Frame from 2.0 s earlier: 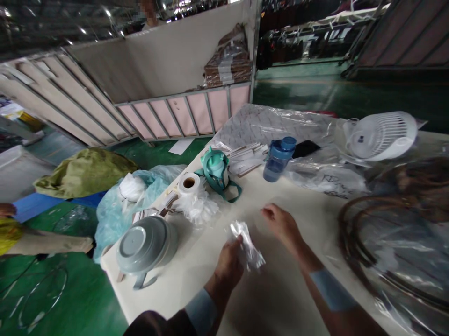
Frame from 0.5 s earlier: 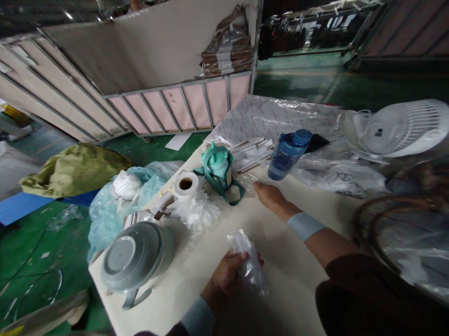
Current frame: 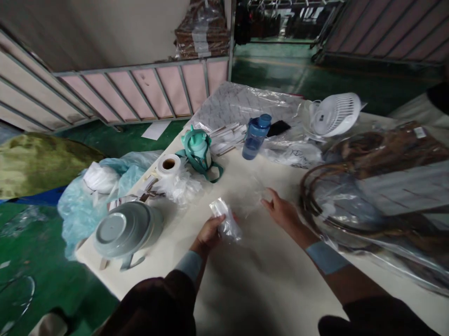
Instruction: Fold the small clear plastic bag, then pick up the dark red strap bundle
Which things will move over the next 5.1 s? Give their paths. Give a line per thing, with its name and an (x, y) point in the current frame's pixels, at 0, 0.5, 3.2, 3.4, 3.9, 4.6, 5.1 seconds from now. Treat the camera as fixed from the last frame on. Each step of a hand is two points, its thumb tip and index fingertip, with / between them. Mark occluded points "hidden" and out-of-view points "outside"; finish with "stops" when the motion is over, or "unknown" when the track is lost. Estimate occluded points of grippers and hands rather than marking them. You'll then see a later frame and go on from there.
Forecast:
bunch of small clear plastic bags: (226, 219) (221, 232) (229, 242) (226, 236) (222, 222) (202, 228) (200, 227)
small clear plastic bag: (254, 197) (246, 201) (250, 200) (250, 195) (229, 217) hidden hidden
left hand: (225, 216)/(229, 214) (221, 231)/(225, 228) (230, 239)/(231, 237) (227, 234)/(228, 232) (210, 218)/(225, 215) (195, 219)/(204, 216) (197, 221)/(206, 220)
right hand: (264, 200)/(267, 190) (264, 190)/(264, 192) (255, 206)/(259, 197) (258, 198)/(260, 195) (227, 222)/(227, 225) (203, 163)/(219, 143) (183, 150)/(190, 126)

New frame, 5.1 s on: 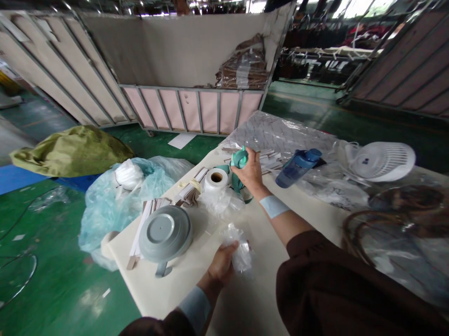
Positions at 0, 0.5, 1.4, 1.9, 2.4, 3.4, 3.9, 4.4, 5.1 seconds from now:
bunch of small clear plastic bags: (239, 249) (240, 249) (241, 247) (240, 247) (240, 250) (242, 251) (260, 259) (244, 241) (242, 255)
teal bottle with strap: (239, 167) (262, 175) (315, 197) (320, 197) stops
left hand: (238, 242)/(244, 243) (238, 242)/(245, 243) (241, 241)/(246, 241) (240, 242)/(245, 243) (238, 244)/(243, 243) (241, 247)/(245, 244) (248, 237)/(265, 243) (244, 243)/(248, 239) (239, 242)/(245, 244)
right hand: (233, 168)/(245, 148) (260, 173)/(275, 154) (311, 193)/(334, 175) (273, 182)/(273, 174) unknown

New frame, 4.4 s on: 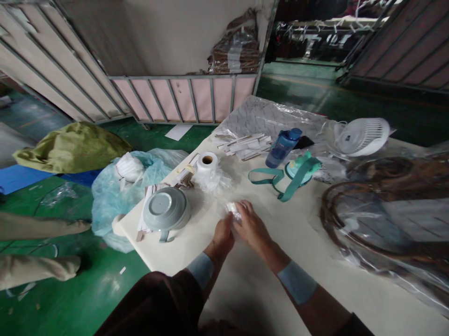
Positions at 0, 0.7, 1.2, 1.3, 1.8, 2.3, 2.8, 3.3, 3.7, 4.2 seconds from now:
bunch of small clear plastic bags: (233, 211) (232, 223) (238, 211) (240, 218) (243, 219) (239, 213) (239, 217) (233, 215) (236, 219) (249, 214)
left hand: (233, 212)/(237, 210) (229, 213)/(235, 215) (230, 206)/(242, 211) (226, 207)/(246, 212) (233, 211)/(237, 213) (222, 208)/(248, 212) (237, 211)/(243, 213) (235, 214)/(241, 214) (236, 215)/(240, 220) (246, 211)/(252, 214)
right hand: (239, 217)/(237, 201) (245, 166)/(249, 167) (247, 197)/(250, 201) (248, 211)/(251, 215) (259, 230)/(258, 222) (246, 224)/(243, 219) (248, 188)/(248, 185) (224, 156)/(221, 154) (240, 174)/(238, 177) (257, 218)/(255, 224)

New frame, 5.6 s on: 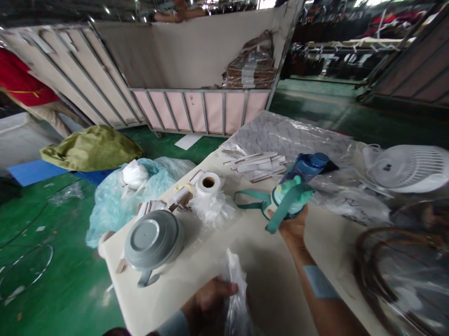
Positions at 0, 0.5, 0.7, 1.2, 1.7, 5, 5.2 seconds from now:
bunch of small clear plastic bags: (236, 294) (236, 277) (236, 279) (236, 285) (299, 318) hidden hidden
teal bottle with strap: (288, 201) (240, 172) (225, 163) stops

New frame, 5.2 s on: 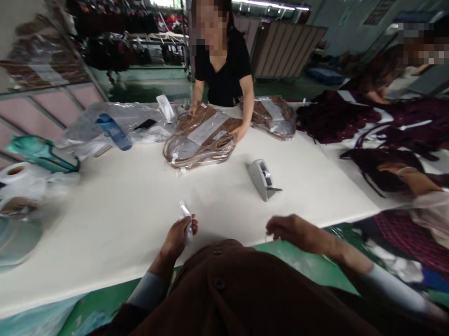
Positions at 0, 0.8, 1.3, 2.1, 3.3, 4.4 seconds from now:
bunch of small clear plastic bags: (187, 218) (258, 201) (269, 198) (247, 192) (248, 201) (201, 201)
left hand: (193, 215)/(194, 216) (268, 201)/(267, 204) (270, 208)/(270, 202) (256, 194)/(252, 194) (255, 197)/(246, 198) (201, 204)/(201, 203)

